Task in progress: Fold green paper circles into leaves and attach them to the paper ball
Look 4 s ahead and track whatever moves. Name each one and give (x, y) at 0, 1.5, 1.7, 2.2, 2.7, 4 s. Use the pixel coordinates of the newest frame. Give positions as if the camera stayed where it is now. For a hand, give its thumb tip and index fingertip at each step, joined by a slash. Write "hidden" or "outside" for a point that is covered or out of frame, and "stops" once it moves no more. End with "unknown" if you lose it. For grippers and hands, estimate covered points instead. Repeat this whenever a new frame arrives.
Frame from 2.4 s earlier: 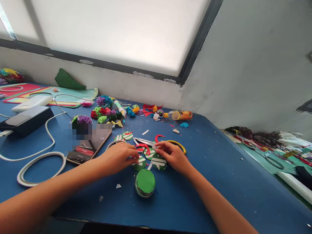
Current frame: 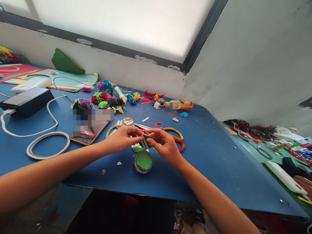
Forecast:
green paper circle with tape strips: (145, 142) (147, 141) (145, 131) (149, 132) (147, 140) (149, 129)
white tape backing strip: (145, 142) (151, 138) (159, 131) hidden hidden hidden
left hand: (145, 138)/(144, 139) (146, 139)/(146, 140) (143, 129)/(143, 129) (145, 134)/(144, 133) (147, 140)/(145, 141) (145, 131)/(142, 132)
right hand: (149, 140)/(147, 131) (152, 136)/(151, 138) (163, 127)/(162, 131) (150, 140)/(149, 138) (149, 142)/(144, 140) (160, 128)/(157, 129)

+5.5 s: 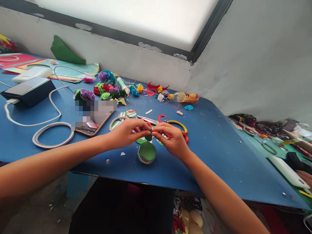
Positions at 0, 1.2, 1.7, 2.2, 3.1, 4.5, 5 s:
left hand: (151, 132)/(150, 134) (151, 136)/(152, 137) (149, 136)/(152, 140) (149, 135)/(152, 136) (152, 135)/(153, 135) (149, 131)/(150, 129) (149, 134)/(151, 133)

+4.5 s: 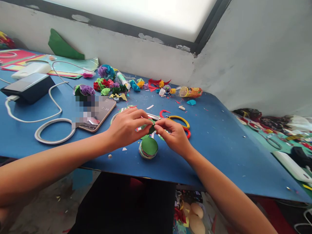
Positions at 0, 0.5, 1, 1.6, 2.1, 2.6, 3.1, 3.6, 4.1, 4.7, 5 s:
green paper circle with tape strips: (151, 128) (150, 131) (150, 131) (149, 131) (150, 131) (151, 126) (146, 137) (148, 144) (150, 142) (153, 133) (161, 127)
left hand: (150, 126)/(152, 124) (150, 129)/(152, 128) (151, 128)/(152, 128) (150, 129)/(152, 128) (150, 127)/(151, 128) (140, 115)/(140, 119) (143, 122)/(147, 122) (147, 135)/(153, 135) (149, 134)/(153, 134) (145, 128)/(153, 129) (148, 132)/(153, 131)
right hand: (155, 127)/(152, 126) (155, 130)/(151, 129) (156, 130)/(151, 129) (153, 130)/(149, 129) (155, 130)/(151, 129) (160, 126)/(157, 126) (157, 142)/(152, 141) (155, 151)/(156, 151) (159, 145)/(156, 148) (162, 135)/(158, 135) (169, 128)/(167, 127)

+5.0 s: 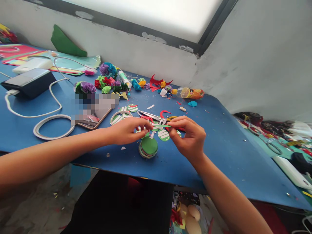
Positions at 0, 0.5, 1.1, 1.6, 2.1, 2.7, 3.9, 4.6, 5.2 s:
green paper circle with tape strips: (161, 127) (156, 137) (149, 144) (148, 143) (155, 131) (149, 141) (150, 144) (151, 142) (152, 140)
stack of green paper circles: (148, 148) (148, 148) (148, 148) (148, 148) (148, 148) (148, 148) (148, 148) (149, 143) (149, 140)
left hand: (148, 132)/(153, 130) (146, 127)/(149, 127) (151, 135)/(154, 135) (150, 135)/(154, 135) (151, 131)/(154, 133) (151, 132)/(153, 133) (152, 140)/(156, 138) (153, 152)/(165, 143) (153, 148)/(161, 132)
right hand: (170, 128)/(167, 127) (165, 137)/(162, 137) (155, 149)/(154, 147) (156, 147)/(154, 146) (165, 133)/(162, 133) (156, 144)/(155, 144) (156, 147)/(163, 150) (166, 125)/(168, 137) (162, 127)/(166, 139)

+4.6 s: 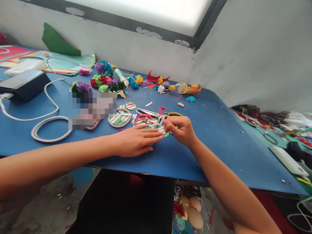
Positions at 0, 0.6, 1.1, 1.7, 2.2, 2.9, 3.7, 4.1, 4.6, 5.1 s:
green paper circle with tape strips: hidden hidden hidden hidden (139, 126) (141, 123) (150, 120) (151, 120) (155, 120) (152, 125)
red crescent paper scrap: hidden hidden hidden hidden (133, 130) (134, 131) (143, 140) stops
left hand: (152, 149)/(164, 139) (152, 145)/(160, 129) (149, 140)/(159, 140) (141, 124)/(146, 121) (144, 120)/(144, 118) (142, 120)/(144, 116) (147, 117)/(146, 115) (148, 118)/(147, 113) (150, 125)/(155, 119) (150, 128)/(152, 127)
right hand: (164, 121)/(167, 133) (161, 124)/(165, 135) (159, 124)/(164, 135) (160, 124)/(165, 135) (162, 119)/(162, 122) (158, 127)/(156, 122) (156, 122)/(156, 121) (154, 124)/(152, 122) (155, 125)/(153, 125) (153, 131)/(152, 132)

